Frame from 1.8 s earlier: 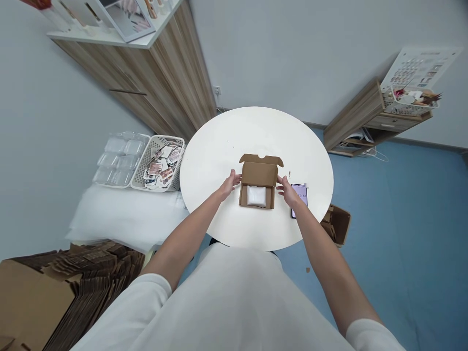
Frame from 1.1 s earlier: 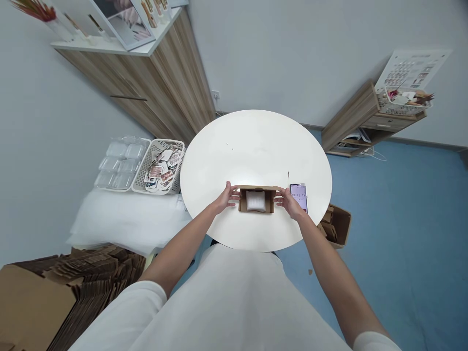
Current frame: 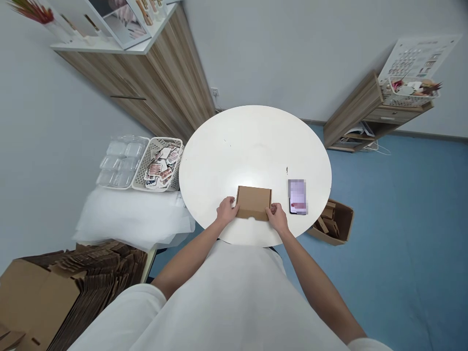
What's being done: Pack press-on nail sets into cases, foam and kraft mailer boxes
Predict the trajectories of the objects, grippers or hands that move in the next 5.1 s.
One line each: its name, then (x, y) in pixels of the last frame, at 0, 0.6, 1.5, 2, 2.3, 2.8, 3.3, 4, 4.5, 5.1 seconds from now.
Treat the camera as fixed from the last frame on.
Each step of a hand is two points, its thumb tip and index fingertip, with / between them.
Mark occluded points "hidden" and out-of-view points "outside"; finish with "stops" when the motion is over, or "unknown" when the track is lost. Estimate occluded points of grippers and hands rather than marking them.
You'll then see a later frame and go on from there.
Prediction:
kraft mailer box: (254, 203) (252, 203) (252, 192) (252, 191) (252, 191) (252, 193) (251, 199) (253, 210) (252, 211) (254, 217)
left hand: (238, 204)/(234, 200) (234, 222)/(236, 202) (239, 193)/(238, 191) (234, 183)/(235, 193) (235, 184)/(238, 190) (235, 192)/(237, 187) (243, 201)/(235, 192) (242, 215)/(236, 205) (241, 216)/(236, 205) (241, 220)/(240, 206)
right hand: (268, 208)/(270, 206) (263, 227)/(268, 209) (272, 183)/(276, 197) (271, 186)/(271, 195) (271, 187)/(268, 188) (268, 194)/(269, 188) (267, 199)/(268, 193) (265, 216)/(268, 206) (265, 220)/(270, 205) (266, 229)/(274, 214)

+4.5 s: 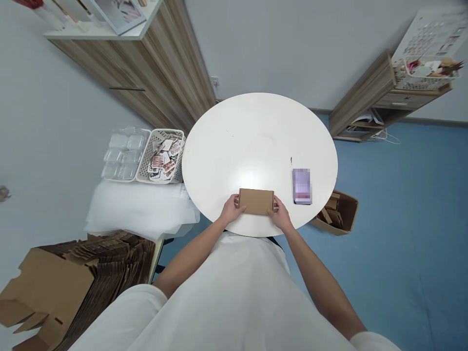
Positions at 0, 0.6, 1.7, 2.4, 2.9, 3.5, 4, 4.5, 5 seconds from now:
right hand: (270, 211)/(274, 196) (271, 219)/(278, 205) (411, 252)/(417, 251) (331, 224)/(327, 216) (256, 210)/(255, 205) (220, 199)/(220, 196) (176, 178)/(179, 175) (163, 167)/(164, 163) (159, 166)/(165, 159)

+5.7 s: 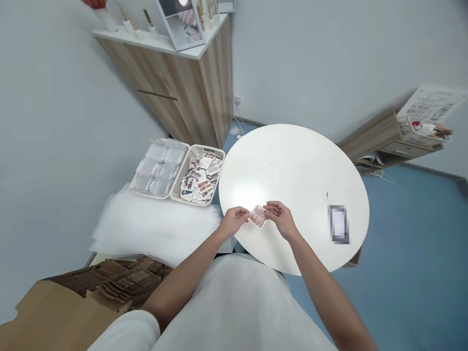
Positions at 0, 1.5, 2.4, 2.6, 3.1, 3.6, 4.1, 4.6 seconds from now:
pink press-on nail set card: (257, 215) (246, 216) (240, 211) (240, 209) (239, 209) (241, 208) stops
left hand: (250, 214)/(250, 214) (244, 219)/(241, 216) (236, 218)/(235, 212) (236, 217)/(235, 211) (236, 219)/(235, 210) (238, 222)/(241, 212) (243, 226)/(246, 218) (239, 221)/(238, 211)
right hand: (266, 213)/(267, 204) (254, 221)/(254, 210) (249, 217)/(247, 206) (251, 216)/(246, 204) (252, 214)/(245, 206) (252, 214)/(244, 210) (252, 213)/(243, 207) (253, 219)/(246, 212)

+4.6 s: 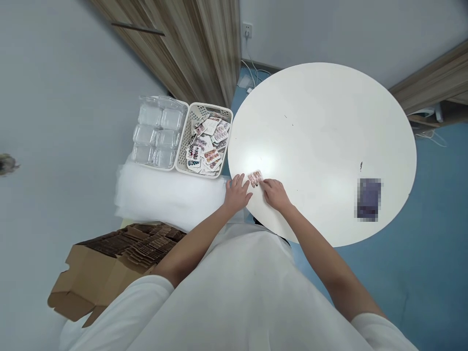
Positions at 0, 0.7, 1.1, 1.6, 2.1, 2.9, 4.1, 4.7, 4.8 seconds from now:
pink press-on nail set card: (255, 178) (254, 177) (248, 166) stops
clear hinged plastic case: hidden hidden hidden hidden hidden hidden (147, 139) (149, 124) (148, 123)
left hand: (252, 194)/(250, 183) (249, 195)/(250, 184) (244, 186)/(243, 172) (243, 185)/(242, 170) (241, 191)/(241, 178) (228, 225)/(227, 216) (140, 143)/(132, 128) (144, 127)/(140, 114) (143, 127)/(139, 114)
right hand: (267, 192)/(259, 184) (259, 195)/(256, 185) (252, 184)/(249, 175) (251, 182)/(249, 173) (257, 192)/(256, 182) (258, 217)/(251, 214) (157, 141)/(156, 128) (154, 126)/(155, 115) (153, 126)/(154, 115)

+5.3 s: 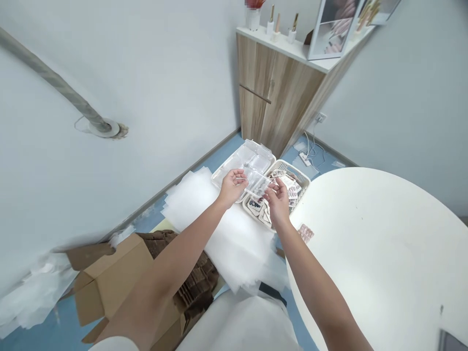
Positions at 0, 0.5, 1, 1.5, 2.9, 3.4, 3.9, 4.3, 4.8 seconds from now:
clear hinged plastic case: (255, 182) (301, 291) outside outside outside outside outside outside outside
left hand: (250, 183)/(244, 173) (293, 295)/(290, 268) outside/(343, 326) outside/(397, 349) outside/(406, 342) outside/(411, 338) outside/(427, 334) outside/(417, 319) outside/(397, 319)
right hand: (270, 190)/(276, 179) (313, 310)/(307, 291) outside outside outside outside outside outside outside/(442, 350)

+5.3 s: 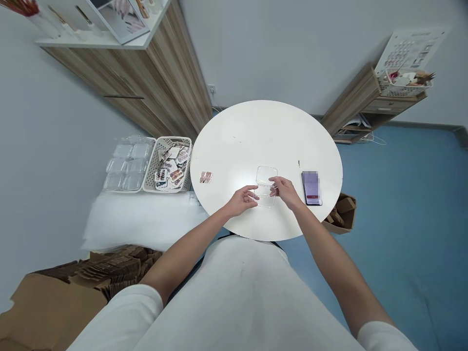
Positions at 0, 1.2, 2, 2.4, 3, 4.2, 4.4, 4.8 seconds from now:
left hand: (259, 205)/(258, 189) (256, 207)/(256, 194) (257, 209)/(254, 196) (255, 209)/(251, 199) (256, 206)/(253, 196) (231, 203)/(228, 194) (212, 194)/(209, 185) (200, 187)/(202, 174)
right hand: (275, 176)/(270, 182) (269, 201)/(269, 193) (268, 205)/(269, 197) (268, 207)/(270, 200) (270, 204)/(269, 197) (261, 202)/(261, 193) (244, 198)/(244, 190) (218, 190)/(220, 180)

